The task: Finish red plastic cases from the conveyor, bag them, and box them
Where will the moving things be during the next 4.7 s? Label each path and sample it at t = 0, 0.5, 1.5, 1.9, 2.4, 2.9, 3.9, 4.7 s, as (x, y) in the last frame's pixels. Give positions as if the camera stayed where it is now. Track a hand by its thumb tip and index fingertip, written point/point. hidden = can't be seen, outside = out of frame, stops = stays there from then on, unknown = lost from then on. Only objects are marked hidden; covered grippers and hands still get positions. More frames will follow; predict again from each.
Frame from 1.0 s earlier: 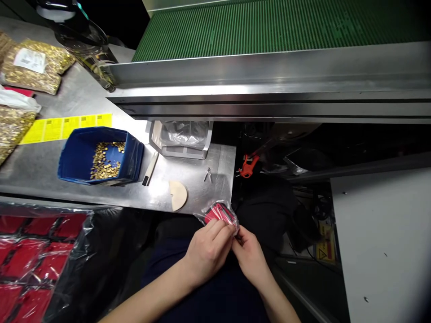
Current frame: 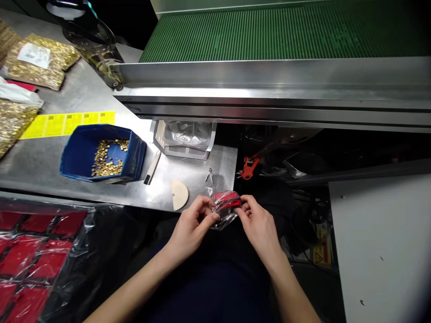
red plastic case: (226, 201) (224, 212) (225, 208) (216, 218) (211, 245) (215, 242) (206, 247) (206, 241)
clear plastic bag: (222, 205) (223, 212) (223, 208) (216, 216) (214, 235) (219, 237) (203, 248) (207, 240)
left hand: (217, 213)/(215, 209) (199, 210)/(210, 205) (214, 213)/(218, 210) (216, 200)/(214, 201) (232, 224)/(225, 219) (230, 224)/(231, 230) (208, 259)/(222, 219) (207, 219)/(217, 235)
right hand: (239, 209)/(240, 201) (252, 213)/(247, 212) (244, 214)/(242, 215) (234, 220)/(234, 220) (228, 228)/(225, 232) (232, 220)/(233, 219) (223, 232)/(223, 239) (207, 267)/(210, 273)

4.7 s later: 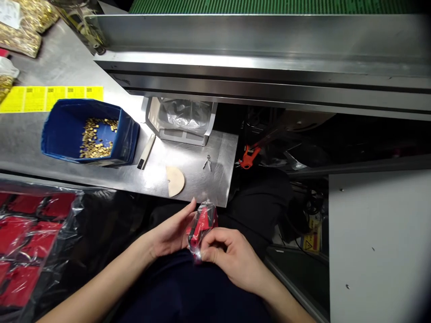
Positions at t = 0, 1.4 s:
red plastic case: (201, 229) (215, 217)
clear plastic bag: (201, 228) (215, 213)
left hand: (202, 207)/(212, 223) (215, 222)/(217, 199)
right hand: (200, 254)/(203, 260) (218, 227)/(219, 235)

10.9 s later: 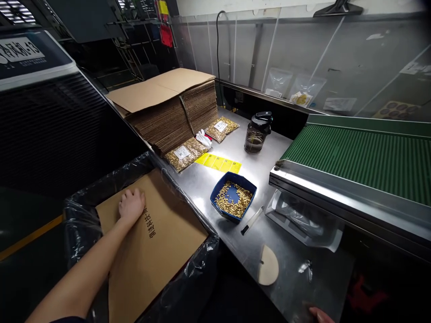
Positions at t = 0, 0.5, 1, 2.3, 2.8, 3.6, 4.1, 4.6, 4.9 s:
brown cardboard sheet: (150, 242) (145, 232) (144, 237) hidden hidden hidden hidden hidden hidden
left hand: (146, 195)/(140, 193) (183, 233)/(174, 215) (166, 222)/(156, 202) unknown

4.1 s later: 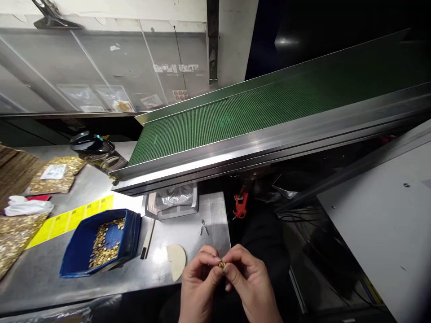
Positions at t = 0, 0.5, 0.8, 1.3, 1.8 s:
left hand: (221, 268)/(218, 269) (223, 277)/(223, 272) (218, 271)/(225, 268) (220, 278)/(233, 272) (224, 285)/(233, 280)
right hand: (222, 265)/(220, 271) (223, 272)/(219, 281) (224, 267)/(219, 269) (225, 280)/(223, 279) (225, 286)/(222, 285)

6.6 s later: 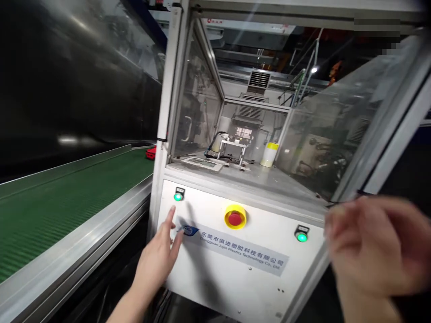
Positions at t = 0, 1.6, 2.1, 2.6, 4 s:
red plastic case: (151, 153) (151, 153) (89, 223) hidden hidden
right hand: (323, 202)/(312, 182) (96, 174)/(103, 168) unknown

